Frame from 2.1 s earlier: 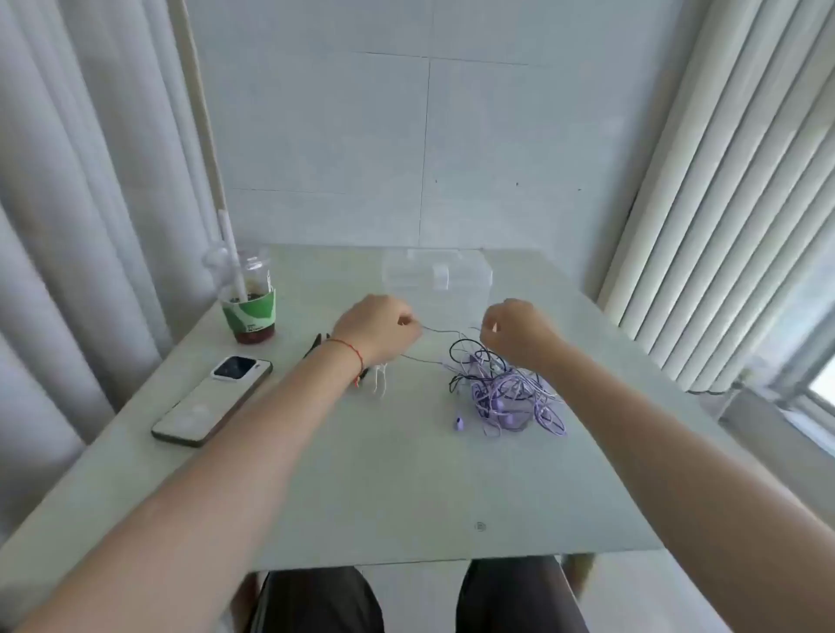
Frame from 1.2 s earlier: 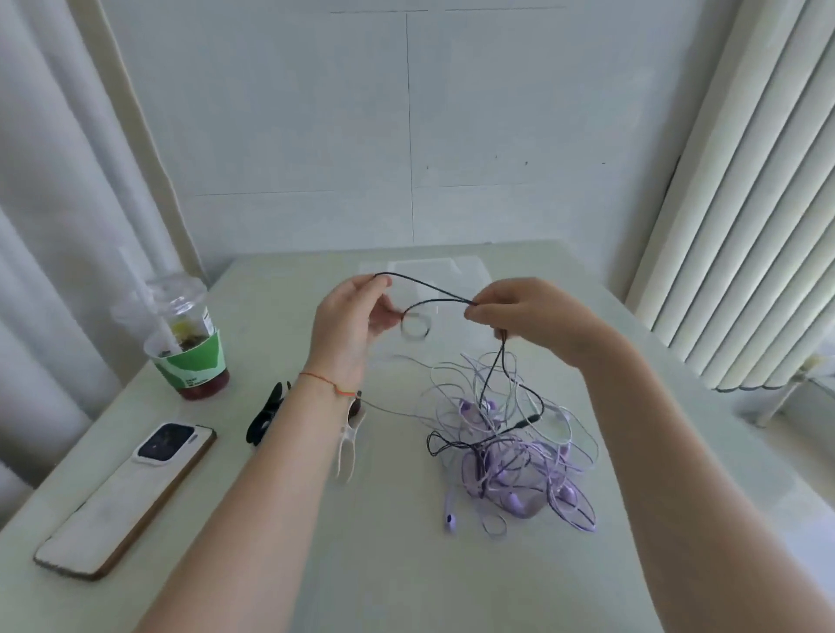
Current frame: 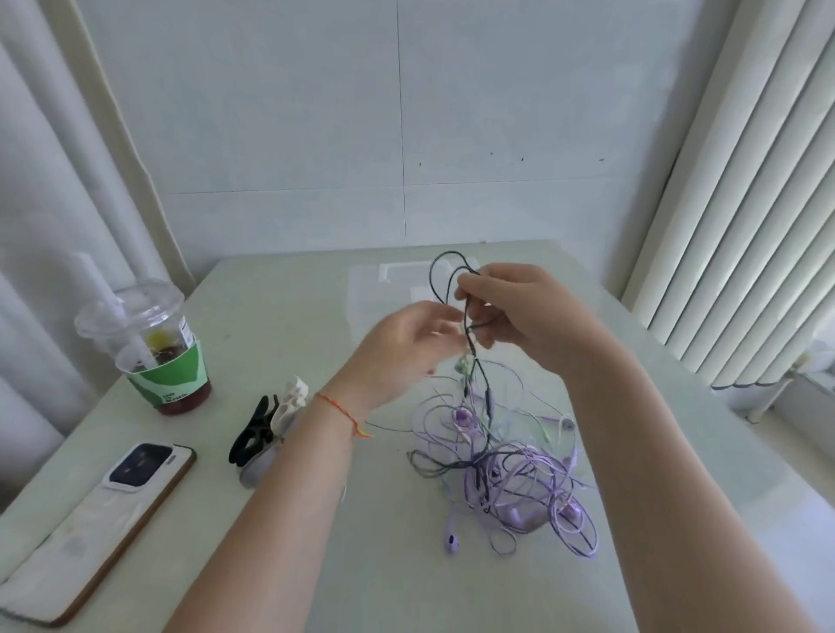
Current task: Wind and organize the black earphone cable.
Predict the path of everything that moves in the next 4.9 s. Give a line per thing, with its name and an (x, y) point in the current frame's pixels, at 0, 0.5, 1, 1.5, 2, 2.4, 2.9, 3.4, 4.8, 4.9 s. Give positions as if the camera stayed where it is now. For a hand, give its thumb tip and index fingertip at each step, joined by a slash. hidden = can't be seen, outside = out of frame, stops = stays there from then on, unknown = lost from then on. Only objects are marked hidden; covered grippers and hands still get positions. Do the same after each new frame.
black earphone cable: (471, 346) (502, 339) (475, 328) (466, 319) (496, 284) (505, 281) (447, 310) (499, 309) (467, 315) (457, 322)
tangle of purple and green earphones: (509, 472) (509, 472) (509, 472) (509, 472) (472, 434) (447, 415) (456, 422) (456, 422) (481, 406) (479, 407)
left hand: (460, 335)/(465, 326) (484, 379)/(454, 330) (439, 349)/(446, 352) (459, 328)/(460, 342) (377, 349)/(388, 351) (355, 338)/(370, 338) (466, 322)/(466, 323) (411, 351)/(407, 350) (436, 337)/(441, 331) (445, 342)/(453, 332)
right hand: (461, 282)/(460, 302) (503, 262)/(497, 279) (548, 266)/(538, 287) (442, 331)/(443, 334) (553, 252)/(536, 259) (572, 242)/(561, 250) (457, 297)/(458, 304) (557, 285)/(559, 289) (489, 288)/(467, 293) (474, 295)/(454, 302)

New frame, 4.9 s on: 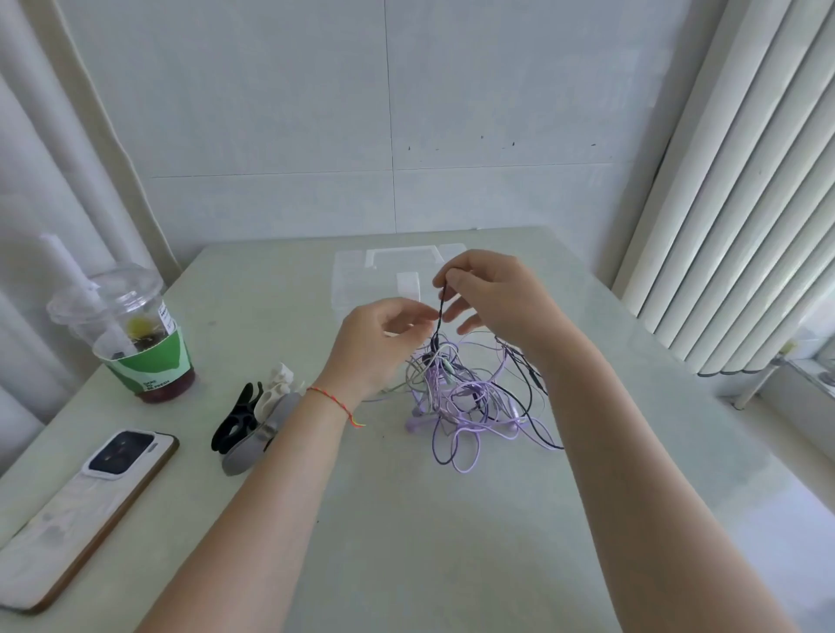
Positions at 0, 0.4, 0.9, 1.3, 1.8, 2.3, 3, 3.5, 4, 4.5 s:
black earphone cable: (441, 307) (437, 304) (445, 305) (445, 333) (450, 322) (449, 319) (452, 317) (451, 327) (456, 324) (451, 309)
left hand: (429, 328)/(437, 317) (430, 349)/(434, 341) (417, 353)/(430, 343) (416, 342)/(425, 331) (427, 358)/(421, 344) (407, 319)/(412, 325) (441, 349)/(440, 339) (424, 341)/(423, 332) (429, 343)/(439, 338) (426, 285)/(446, 309)
right hand: (458, 279)/(437, 287) (456, 279)/(439, 292) (465, 282)/(448, 285) (442, 311)/(442, 327) (443, 329)/(456, 330) (449, 300)/(447, 304) (440, 293)/(438, 295) (447, 312)/(447, 314) (452, 301)/(451, 303) (431, 327)/(431, 326)

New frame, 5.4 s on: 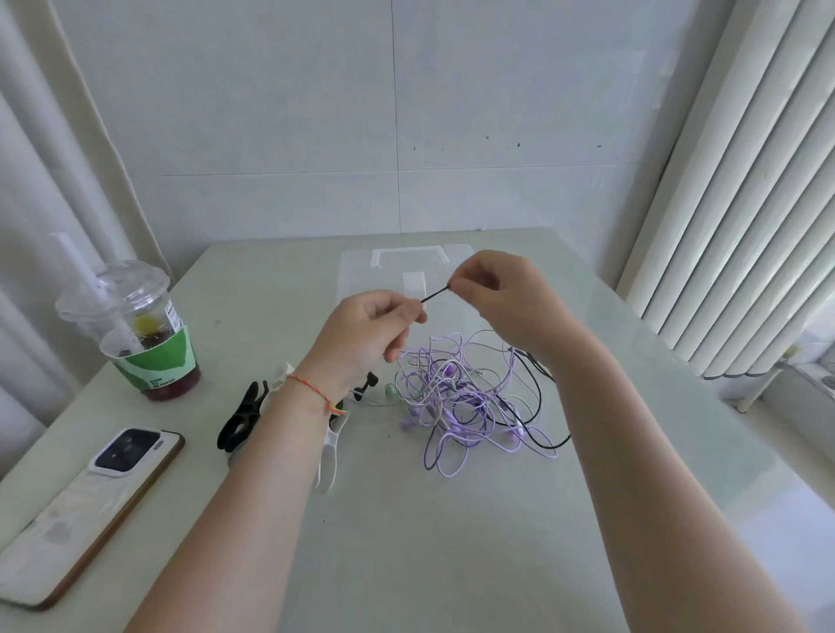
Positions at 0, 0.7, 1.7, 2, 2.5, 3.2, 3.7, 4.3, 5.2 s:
black earphone cable: (438, 292) (457, 271) (416, 304) (416, 308) (422, 311) (432, 295) (425, 315) (419, 326) (433, 272)
left hand: (414, 304)/(422, 324) (363, 307)/(380, 287) (413, 314)/(413, 314) (419, 310)/(408, 323) (422, 307)/(427, 318) (396, 297)/(397, 304) (421, 317)/(430, 322) (415, 332)/(413, 330) (415, 307)/(413, 317)
right hand: (454, 280)/(452, 284) (491, 250)/(483, 250) (425, 302)/(418, 304) (425, 303)/(420, 304) (434, 296)/(429, 299) (452, 279)/(443, 282) (435, 302)/(429, 306) (428, 316)/(420, 321) (466, 254)/(459, 256)

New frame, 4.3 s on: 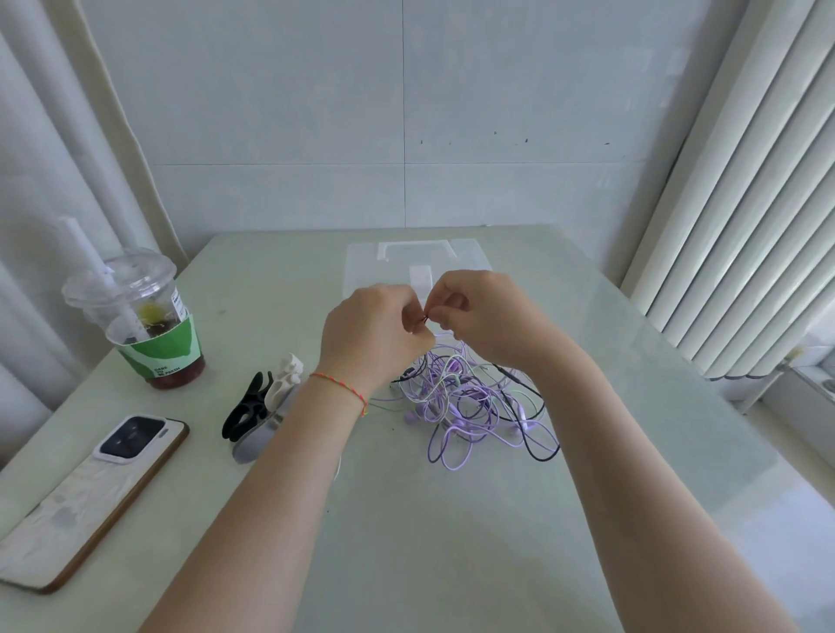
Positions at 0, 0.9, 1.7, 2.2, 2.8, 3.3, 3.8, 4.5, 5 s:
black earphone cable: (425, 318) (441, 265) (459, 280) (458, 262) (453, 266) (418, 296) (429, 293) (421, 283) (437, 308)
left hand: (421, 325)/(419, 323) (422, 300)/(420, 309) (422, 331)/(412, 348) (392, 281)/(377, 321) (388, 328)/(398, 314) (368, 276)/(377, 300) (373, 252)/(425, 283) (423, 302)/(432, 306) (425, 315)/(427, 321)
right hand: (435, 309)/(426, 314) (474, 247)/(468, 249) (502, 250)/(489, 249) (514, 249)/(501, 247) (493, 246)/(484, 248) (439, 314)/(442, 307) (453, 302)/(450, 306) (430, 287)/(428, 292) (441, 306)/(442, 314)

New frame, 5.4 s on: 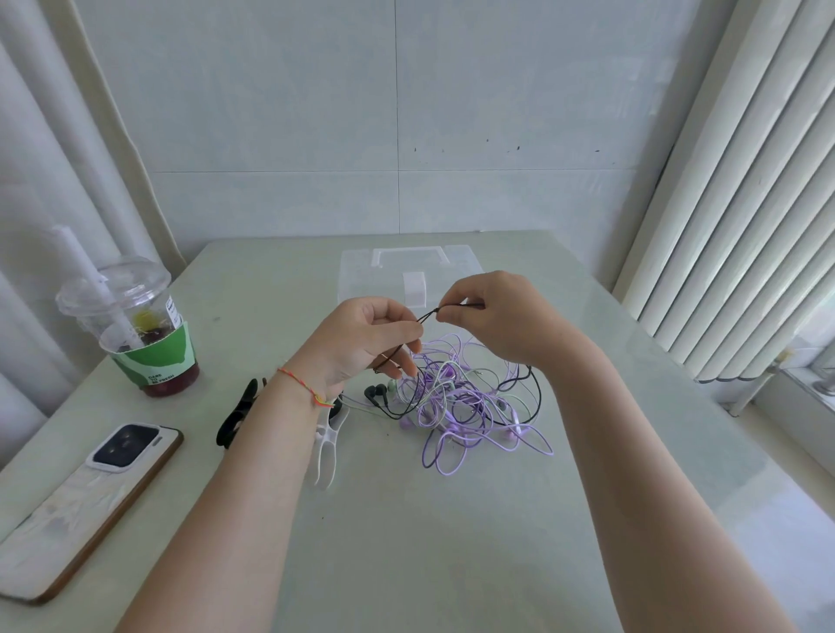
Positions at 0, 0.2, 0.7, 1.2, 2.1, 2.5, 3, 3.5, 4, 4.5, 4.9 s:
black earphone cable: (431, 312) (429, 312) (428, 309) (432, 310) (419, 324) (420, 313) (417, 283) (411, 283) (418, 271) (460, 255) (496, 241)
left hand: (417, 331)/(414, 333) (420, 331)/(415, 344) (403, 323)/(417, 326) (412, 323)/(410, 322) (407, 352)/(401, 351) (409, 333)/(411, 342) (381, 317)/(390, 315) (390, 280)/(387, 280) (358, 304)/(358, 300) (333, 298)/(345, 291) (381, 384)/(390, 367)
right hand: (440, 307)/(441, 315) (436, 307)/(437, 315) (438, 306)/(439, 316) (439, 306)/(442, 316) (420, 319)/(419, 323) (428, 304)/(426, 311) (431, 275)/(428, 280) (434, 303)/(412, 301) (443, 251)/(448, 283) (544, 223)/(529, 247) (549, 217)/(535, 235)

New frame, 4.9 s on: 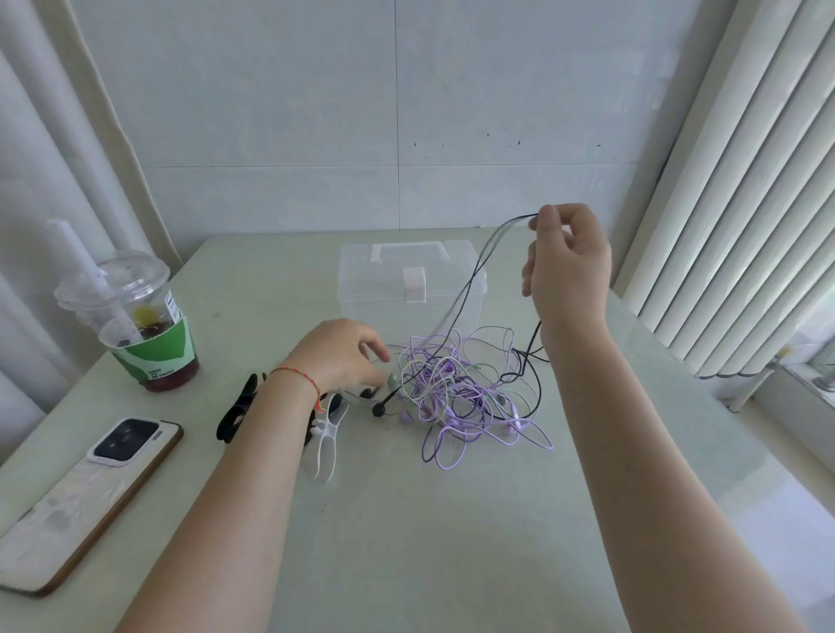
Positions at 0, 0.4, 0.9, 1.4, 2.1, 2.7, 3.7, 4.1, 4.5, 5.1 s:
black earphone cable: (496, 235) (438, 265) (440, 276) (428, 316) (437, 280) (385, 307) (414, 319) (400, 321) (395, 336) (409, 335)
left hand: (381, 379)/(390, 362) (424, 273)/(442, 287) (414, 289)/(414, 325) (392, 308)/(396, 329) (421, 310)/(428, 333) (360, 243)/(395, 237) (420, 293)/(440, 333) (383, 279)/(411, 281) (414, 304)/(418, 324) (419, 320)/(443, 334)
right hand: (549, 211)/(535, 229) (452, 250)/(446, 272) (466, 258)/(462, 278) (489, 259)/(472, 242) (459, 257)/(454, 263) (396, 333)/(398, 347) (432, 283)/(435, 292) (429, 308)/(437, 318) (428, 310)/(408, 266) (438, 289)/(429, 298)

